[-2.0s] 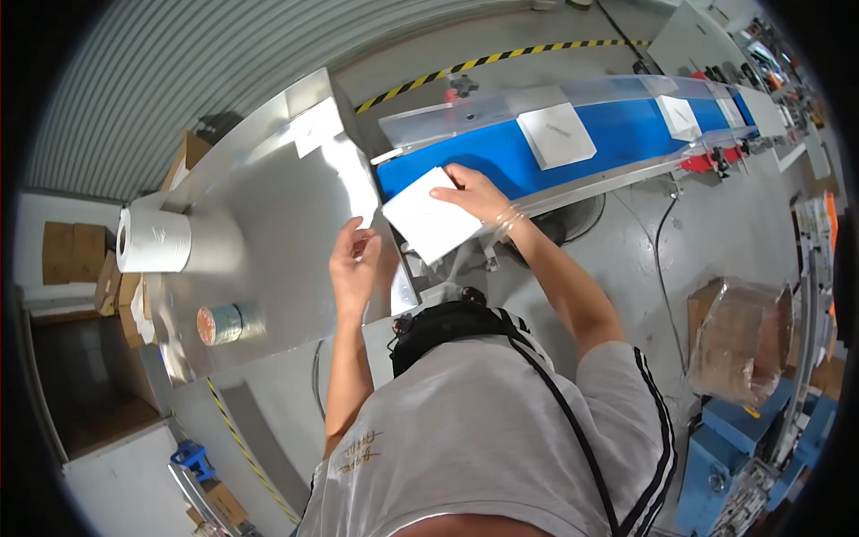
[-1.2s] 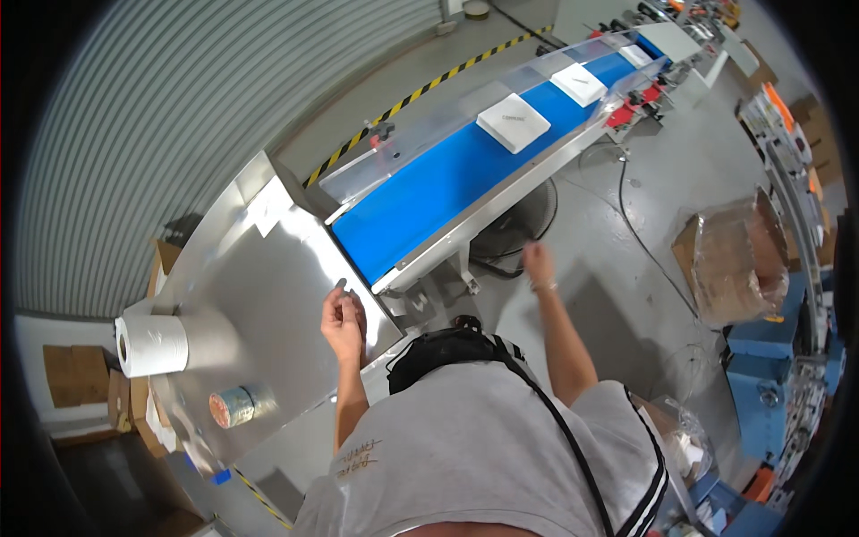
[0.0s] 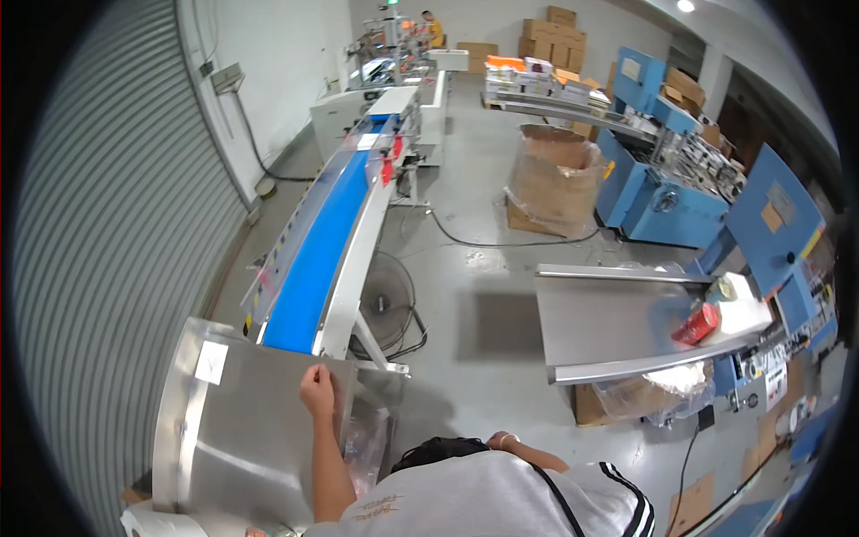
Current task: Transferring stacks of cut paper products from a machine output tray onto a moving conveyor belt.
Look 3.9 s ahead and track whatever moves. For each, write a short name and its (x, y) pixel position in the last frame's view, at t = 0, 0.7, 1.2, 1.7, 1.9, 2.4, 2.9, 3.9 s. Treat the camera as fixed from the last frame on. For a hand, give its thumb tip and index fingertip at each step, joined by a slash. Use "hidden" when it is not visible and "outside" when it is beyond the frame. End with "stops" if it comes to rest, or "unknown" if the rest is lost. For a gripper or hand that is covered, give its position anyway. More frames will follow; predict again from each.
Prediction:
left hand: (321, 367)/(321, 368) (394, 410)/(395, 413) (505, 444)/(502, 448) (679, 360)/(680, 364) (661, 303)/(664, 314) (640, 298)/(640, 315) (644, 304)/(649, 317) (688, 306)/(682, 302)
right hand: (483, 447)/(488, 448) (548, 502)/(546, 507) outside (554, 529)/(551, 530) (575, 520)/(570, 521) (632, 494)/(629, 498) (695, 378)/(689, 384) (690, 354)/(690, 346)

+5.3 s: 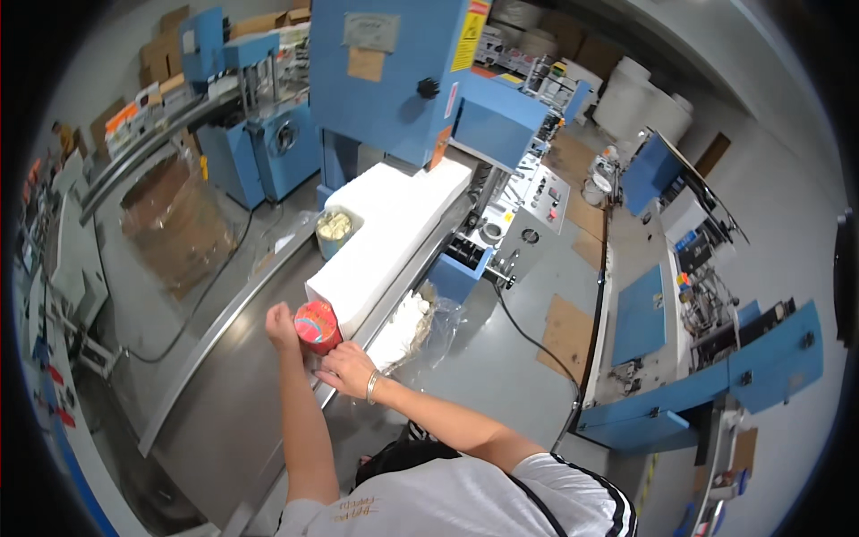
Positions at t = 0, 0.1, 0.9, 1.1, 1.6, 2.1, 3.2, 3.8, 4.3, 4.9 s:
left hand: (285, 301)/(287, 302) (282, 306)/(279, 303) (250, 356)/(254, 361) (250, 356)/(253, 359) (287, 340)/(278, 326) (296, 337)/(298, 323) (253, 346)/(255, 344) (228, 377)/(234, 380) (230, 377)/(235, 376) (225, 382)/(230, 382)
right hand: (321, 375)/(330, 372) (320, 368)/(327, 366) (307, 358)/(312, 350) (305, 360)/(312, 356) (297, 385)/(314, 377) (302, 377)/(315, 378) (298, 369)/(311, 370) (301, 365)/(314, 363) (301, 362)/(314, 361) (297, 366)/(309, 368)

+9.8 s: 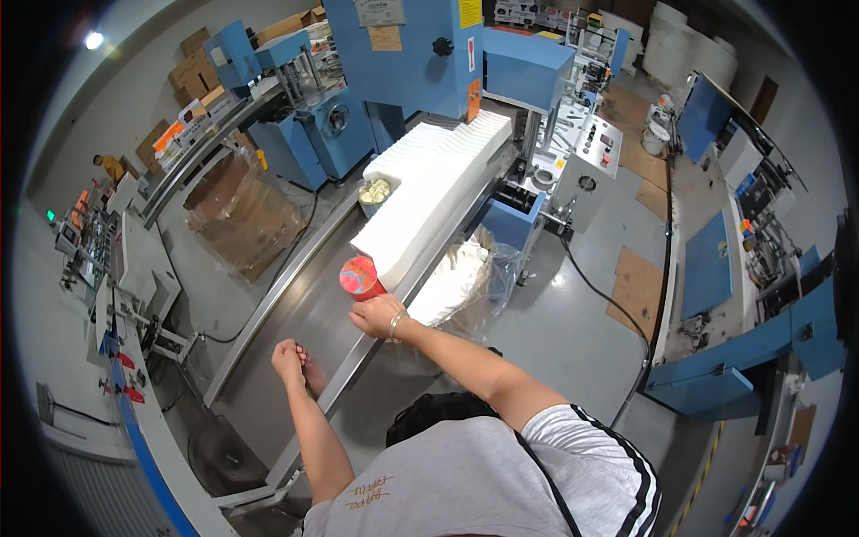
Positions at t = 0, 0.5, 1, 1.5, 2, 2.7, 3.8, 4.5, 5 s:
red cylindrical can: (361, 279) (361, 279) (361, 279) (361, 279) (361, 279) (361, 279) (361, 279) (361, 279) (342, 298)
right hand: (353, 316)/(364, 318) (352, 317)/(363, 319) (352, 318)/(363, 319) (349, 317)/(361, 319) (353, 319)/(363, 320) (360, 308)/(373, 309) (363, 311)/(375, 314) (365, 342)/(366, 336) (369, 309)/(355, 300)

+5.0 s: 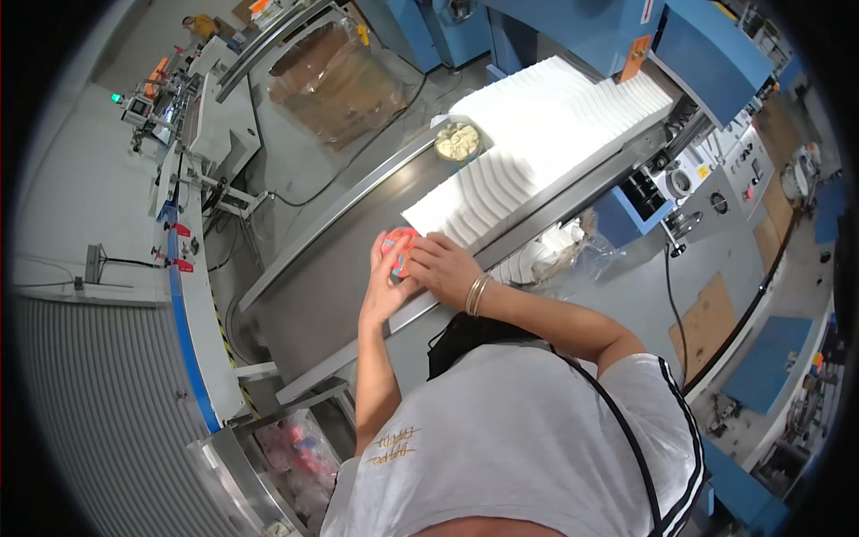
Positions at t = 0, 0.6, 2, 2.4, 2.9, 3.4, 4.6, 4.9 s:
red cylindrical can: (397, 252) (363, 220) (363, 220) (363, 220) (363, 220) (363, 220) (347, 226) (412, 156)
long row of white napkin stacks: (510, 180) (510, 180) (522, 179) (515, 186) (505, 184) (429, 244) (390, 266) (384, 251)
left hand: (413, 279)/(406, 234) (454, 281)/(439, 252) (456, 260)/(410, 240) (459, 260)/(413, 237) (443, 223)/(421, 218) (365, 295)/(361, 285) (331, 315)/(323, 305) (318, 315)/(310, 311)
right hand: (422, 278)/(409, 264) (451, 274)/(438, 262) (620, 146)/(621, 133) (609, 137)/(614, 133) (590, 140)/(595, 133) (504, 215)/(517, 182) (351, 230)/(355, 194) (419, 180)/(434, 111)

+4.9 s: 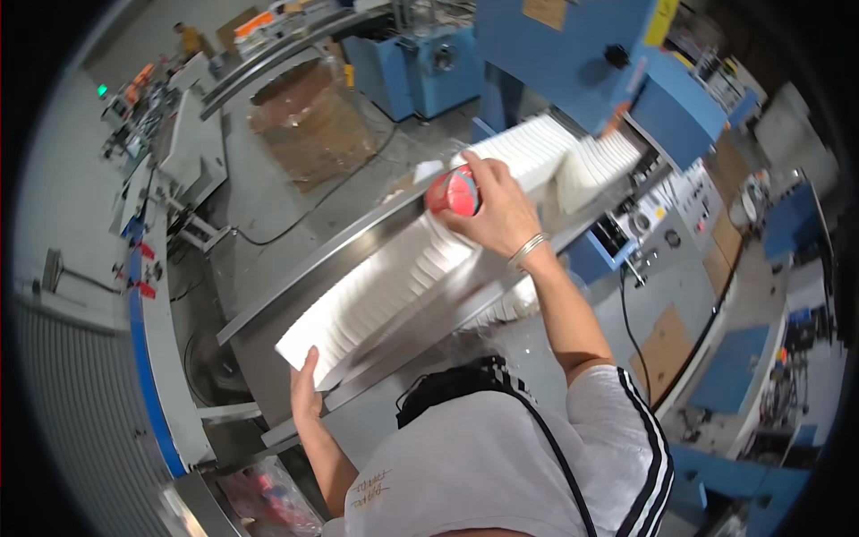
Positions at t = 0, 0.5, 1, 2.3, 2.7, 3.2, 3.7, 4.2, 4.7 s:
red cylindrical can: (455, 195) (546, 206) (547, 208) hidden hidden hidden hidden hidden hidden
long row of white napkin stacks: (383, 289) (396, 293) (367, 310) (186, 470) (202, 524) (212, 534) (199, 523) (201, 535) (191, 526)
left hand: (315, 349)/(298, 346) (312, 352)/(305, 349) (315, 344)/(301, 335) (206, 468)/(201, 457) outside outside (183, 479)/(195, 475) (178, 464)/(195, 469) (173, 466)/(167, 472)
right hand: (453, 218)/(472, 158) (537, 199)/(549, 186) (444, 228)/(467, 223) (211, 371)/(208, 335) (183, 479)/(185, 467) (182, 513)/(176, 497) outside outside (183, 468)/(177, 475)

